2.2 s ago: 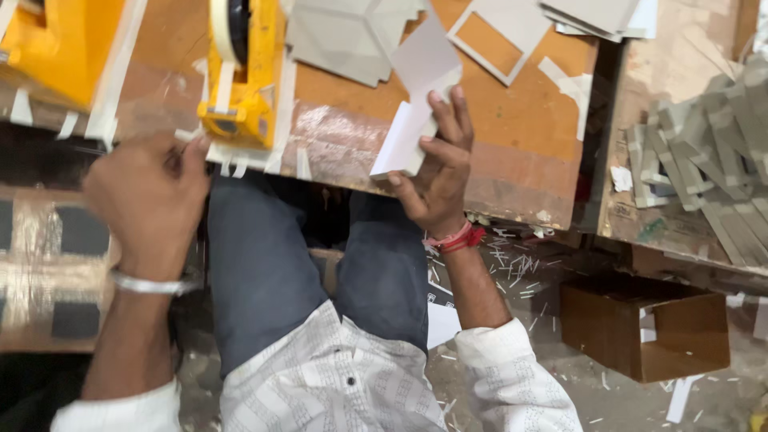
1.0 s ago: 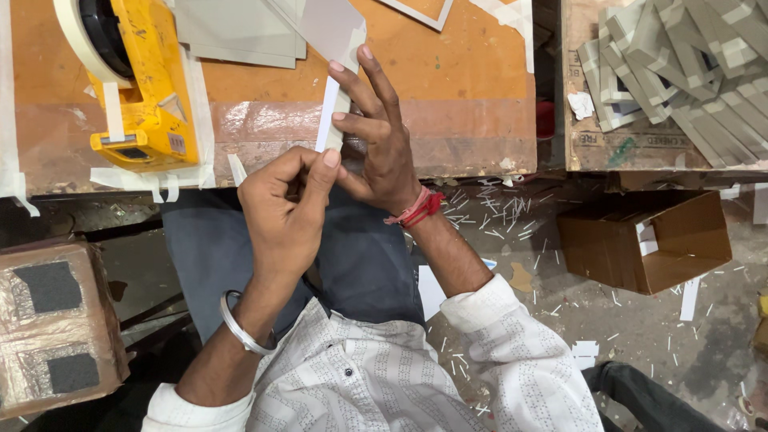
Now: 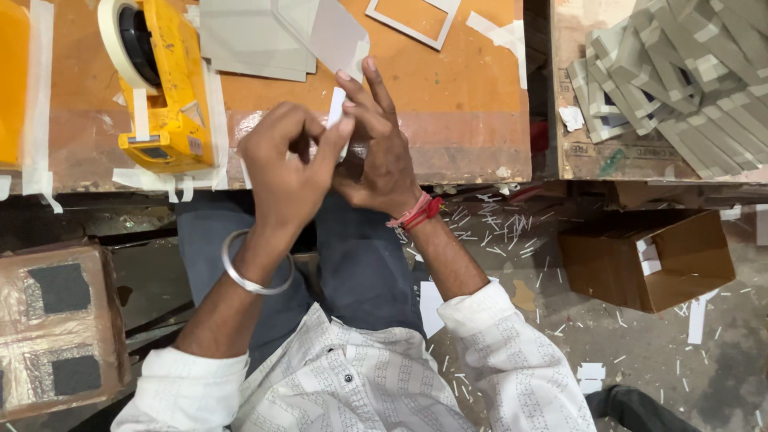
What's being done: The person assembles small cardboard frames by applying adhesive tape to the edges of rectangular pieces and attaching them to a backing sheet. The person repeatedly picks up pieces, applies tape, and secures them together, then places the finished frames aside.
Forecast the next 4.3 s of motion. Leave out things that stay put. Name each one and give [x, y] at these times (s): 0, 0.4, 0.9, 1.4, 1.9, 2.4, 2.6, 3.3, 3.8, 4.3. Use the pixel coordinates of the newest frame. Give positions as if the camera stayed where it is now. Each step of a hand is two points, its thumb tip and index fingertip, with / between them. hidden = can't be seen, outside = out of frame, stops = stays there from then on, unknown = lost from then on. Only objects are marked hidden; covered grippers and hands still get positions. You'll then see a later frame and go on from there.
grey cardboard box with window: [343, 82] [336, 87] [306, 77] [337, 85] [336, 82] [335, 75] [335, 76] [336, 71] [328, 65] [326, 68]
left hand: [347, 123]/[319, 143] [332, 151]/[302, 141] [281, 132]/[248, 89] [313, 160]/[251, 124] [332, 158]/[331, 132] [325, 140]/[322, 120] [325, 140]/[323, 115] [326, 139]/[325, 117] [308, 142]/[307, 127] [125, 128]/[136, 147]
right hand: [321, 153]/[345, 104] [325, 152]/[335, 106] [352, 143]/[351, 118] [334, 151]/[347, 135] [335, 158]/[335, 148] [328, 154]/[331, 142] [331, 154]/[332, 145] [329, 147]/[341, 113] [324, 155]/[313, 110] [318, 156]/[315, 110]

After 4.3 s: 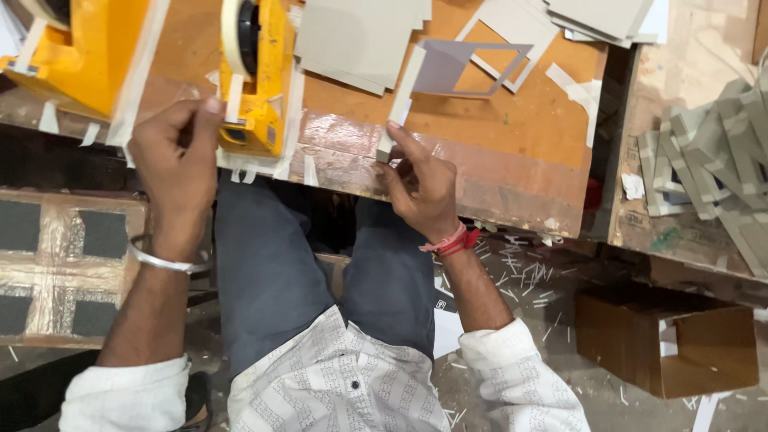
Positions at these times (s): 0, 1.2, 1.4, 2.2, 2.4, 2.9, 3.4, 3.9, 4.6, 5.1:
grey cardboard box with window: [412, 89] [412, 97] [410, 95] [416, 91] [403, 91] [394, 96] [389, 97] [388, 90] [399, 98] [414, 122]
small piece of white tape: hidden [170, 130] [274, 136] [360, 99] [369, 115] [328, 78] [318, 85] [311, 87] [300, 86] [351, 115]
left hand: [216, 102]/[218, 120] [231, 157]/[164, 130] [320, 181]/[280, 150] [386, 141]/[354, 106] [388, 152]/[356, 101] [366, 152]/[320, 82] [355, 137]/[317, 89] [362, 151]/[312, 91] [358, 141]/[300, 91] [367, 177]/[336, 103]
right hand: [379, 166]/[393, 125] [379, 165]/[395, 127] [381, 167]/[394, 128] [386, 168]/[398, 124] [386, 171]/[388, 127] [397, 175]/[381, 146] [400, 178]/[375, 152] [401, 178]/[377, 151] [399, 174]/[386, 159] [426, 114]/[501, 78]

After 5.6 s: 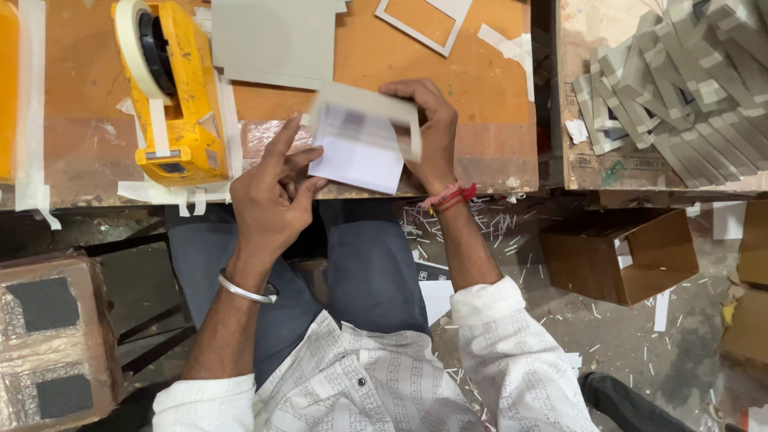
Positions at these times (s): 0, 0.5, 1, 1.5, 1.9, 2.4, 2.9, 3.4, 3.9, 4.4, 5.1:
grey cardboard box with window: [362, 138] [365, 149] [365, 150] [365, 148] [365, 148] [365, 147] [365, 146] [359, 160] [361, 169] [359, 165] [363, 215]
small piece of white tape: [304, 120] [259, 96] [283, 114] [286, 121] [280, 114] [281, 113] [284, 116] [312, 217] [324, 216] [325, 209] hidden
left hand: [320, 179]/[293, 115] [318, 177]/[248, 100] [321, 185]/[275, 109] [317, 186]/[273, 117] [315, 181]/[267, 113] [320, 184]/[269, 112] [320, 180]/[271, 113] [313, 219]/[314, 222] [325, 221]/[327, 230] [330, 210]/[311, 226] [337, 267]/[330, 247]
right hand: [387, 116]/[387, 86] [350, 213]/[353, 173] [356, 198]/[365, 183] [358, 197]/[366, 187] [357, 195]/[365, 186] [358, 194]/[367, 187] [359, 195]/[366, 191] [360, 211]/[369, 205] [363, 217]/[370, 213] [362, 220]/[370, 210] [375, 249]/[373, 244]

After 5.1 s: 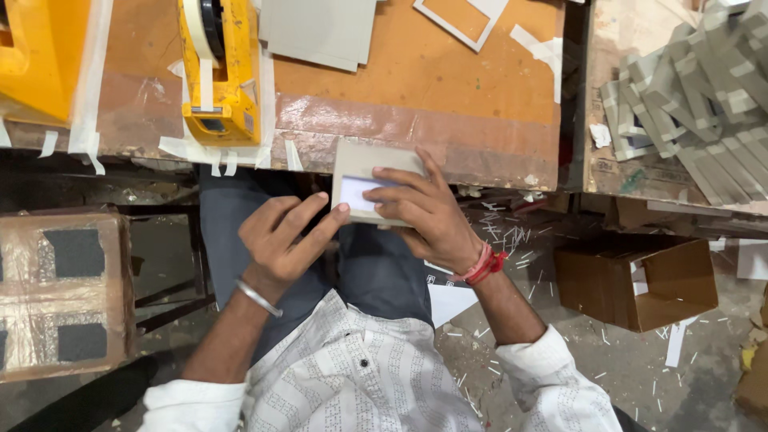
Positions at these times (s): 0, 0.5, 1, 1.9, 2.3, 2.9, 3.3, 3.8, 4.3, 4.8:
grey cardboard box with window: [378, 184] [380, 140] [374, 131] [369, 126] [371, 123] [372, 123] [369, 122] [365, 122] [361, 128] [356, 139]
small piece of white tape: hidden hidden hidden hidden hidden hidden hidden hidden [188, 119] [313, 201]
left hand: [348, 229]/[344, 207] [315, 176]/[323, 131] [361, 189]/[350, 163] [345, 179]/[342, 166] [350, 180]/[345, 168] [349, 182]/[346, 173] [331, 182]/[325, 169] [181, 89]/[180, 86] [194, 124]/[194, 136] [309, 205]/[305, 213]
right hand: [386, 222]/[385, 214] [351, 210]/[346, 158] [379, 197]/[374, 177] [368, 178]/[363, 167] [371, 174]/[364, 166] [372, 174]/[365, 167] [373, 172]/[364, 166] [373, 172]/[362, 169] [372, 176]/[363, 175] [372, 189]/[364, 187]

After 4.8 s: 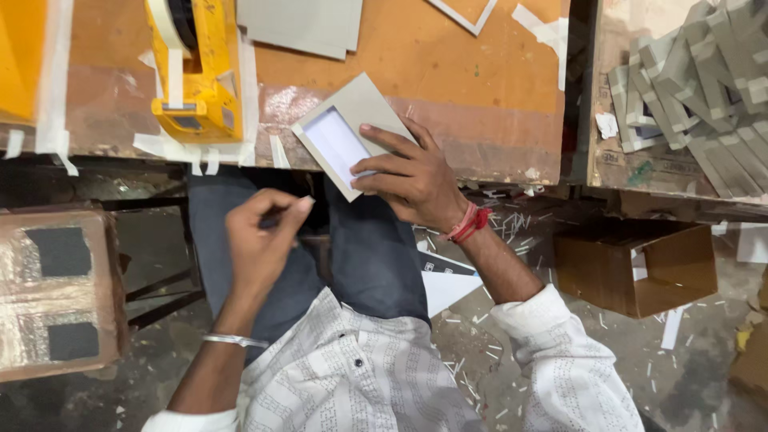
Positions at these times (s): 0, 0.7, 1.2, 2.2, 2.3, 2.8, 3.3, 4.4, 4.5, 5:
grey cardboard box with window: [354, 134] [356, 136] [355, 136] [356, 138] [357, 137] [355, 136] [351, 132] [349, 114] stops
small piece of white tape: [307, 200] [344, 192] [336, 199] hidden hidden hidden hidden hidden hidden hidden
left hand: [303, 205]/[299, 213] [346, 190]/[337, 202] [321, 204]/[323, 205] [335, 194]/[358, 192] [330, 195]/[357, 195] [340, 190]/[345, 195] [338, 185]/[343, 193] [330, 164]/[330, 147] stops
right hand: [370, 189]/[362, 186] [369, 191]/[363, 188] [369, 189]/[360, 189] [376, 190]/[363, 190] [375, 190]/[362, 189] [372, 189]/[362, 187] [363, 197]/[353, 177] [369, 179]/[380, 84] stops

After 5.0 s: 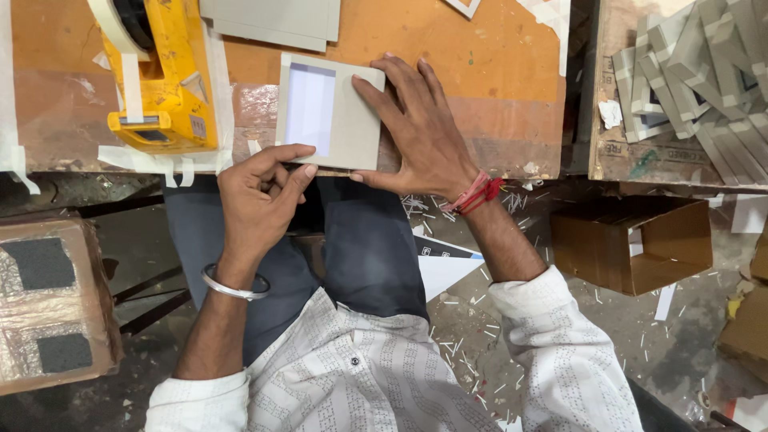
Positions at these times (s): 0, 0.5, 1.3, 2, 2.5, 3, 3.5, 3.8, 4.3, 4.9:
left hand: [312, 167]/[310, 148] [314, 169]/[312, 150] [308, 166]/[299, 151] [274, 160]/[271, 150] [272, 177]/[265, 153] [321, 183]/[338, 160] [330, 175]/[334, 156] [327, 176]/[328, 154] [328, 175]/[315, 168] [313, 175]/[294, 144]

